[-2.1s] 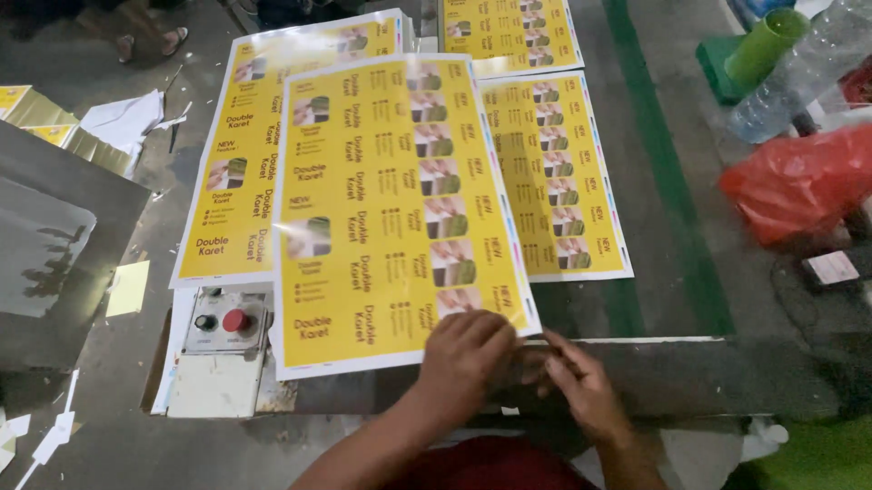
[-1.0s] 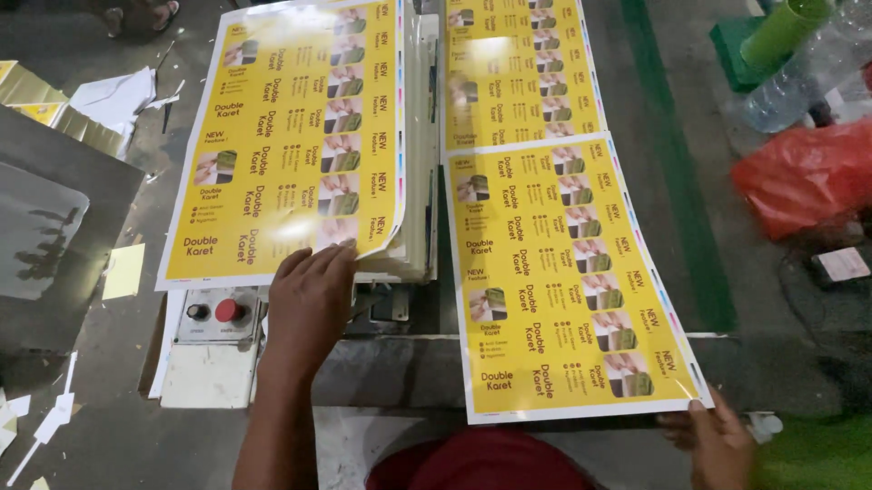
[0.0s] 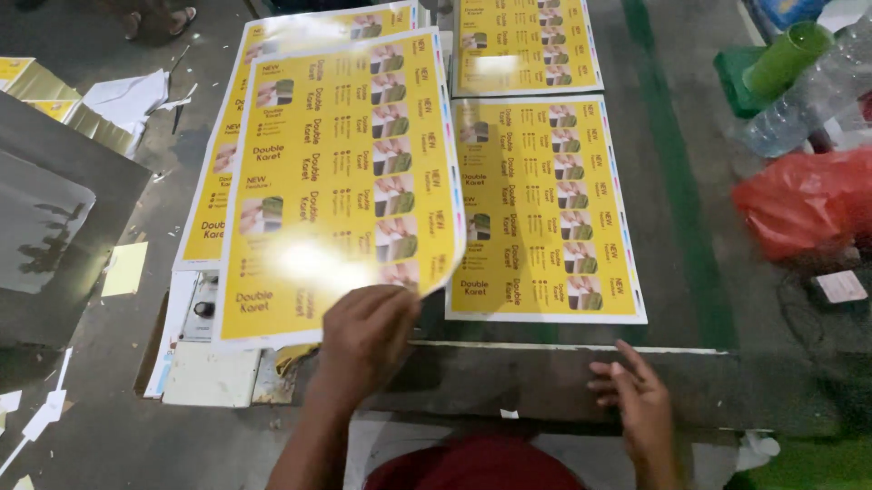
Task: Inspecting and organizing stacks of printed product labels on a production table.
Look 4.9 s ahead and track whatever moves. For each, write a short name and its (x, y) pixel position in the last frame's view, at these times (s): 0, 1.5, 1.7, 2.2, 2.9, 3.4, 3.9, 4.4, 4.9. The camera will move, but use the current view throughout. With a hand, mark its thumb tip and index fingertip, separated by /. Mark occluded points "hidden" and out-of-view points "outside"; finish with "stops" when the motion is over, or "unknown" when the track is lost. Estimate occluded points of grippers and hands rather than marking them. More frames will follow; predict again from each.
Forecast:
yellow printed label sheet: (341, 184) (565, 277) (554, 265) (534, 211) (519, 11) stops
yellow printed label sheet: (232, 136) (313, 131) (320, 147) (315, 151) (415, 220) (537, 258) (558, 277) (538, 233) (518, 14)
yellow printed label sheet: hidden hidden hidden hidden (253, 134) (253, 134) (253, 134) (279, 140) (355, 193)
left hand: (412, 308)/(412, 300) (353, 251)/(355, 241) (362, 262)/(362, 254) (363, 277)/(362, 267) (541, 382)/(537, 355) (398, 267)/(378, 233) (374, 282)/(369, 251) (368, 272)/(366, 258) (441, 316)/(443, 302)
right hand: (617, 368)/(623, 343) (675, 422)/(672, 417) (647, 412)/(640, 410) (627, 341)/(629, 334) (567, 355)/(556, 345) (678, 387)/(675, 374) (686, 409)/(681, 404) (636, 354)/(633, 347) (584, 363)/(582, 339)

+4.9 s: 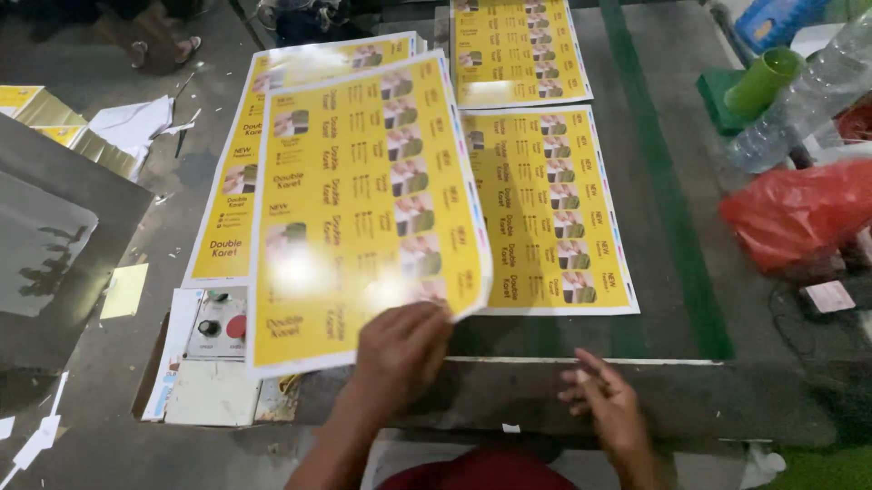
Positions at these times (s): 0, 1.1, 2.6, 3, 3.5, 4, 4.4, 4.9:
yellow printed label sheet: (365, 207) (570, 277) (518, 111) stops
yellow printed label sheet: (243, 163) (243, 163) (430, 233) (513, 255) (570, 293) (539, 280) (531, 232) (538, 189)
yellow printed label sheet: hidden hidden (302, 152) (302, 152) (302, 152) (316, 151) (312, 152) (359, 182)
left hand: (441, 329)/(442, 316) (406, 297)/(376, 259) (550, 387)/(549, 359) (437, 303)/(432, 278) (389, 291)/(379, 263) (376, 282)/(376, 272) (372, 288)/(373, 275) (468, 307)/(466, 296)
right hand: (582, 376)/(580, 353) (684, 419)/(683, 410) (570, 378)/(557, 361) (651, 383)/(645, 376) (694, 436)/(689, 432) (650, 421)/(648, 424) (629, 349)/(626, 344) (545, 356)/(540, 331)

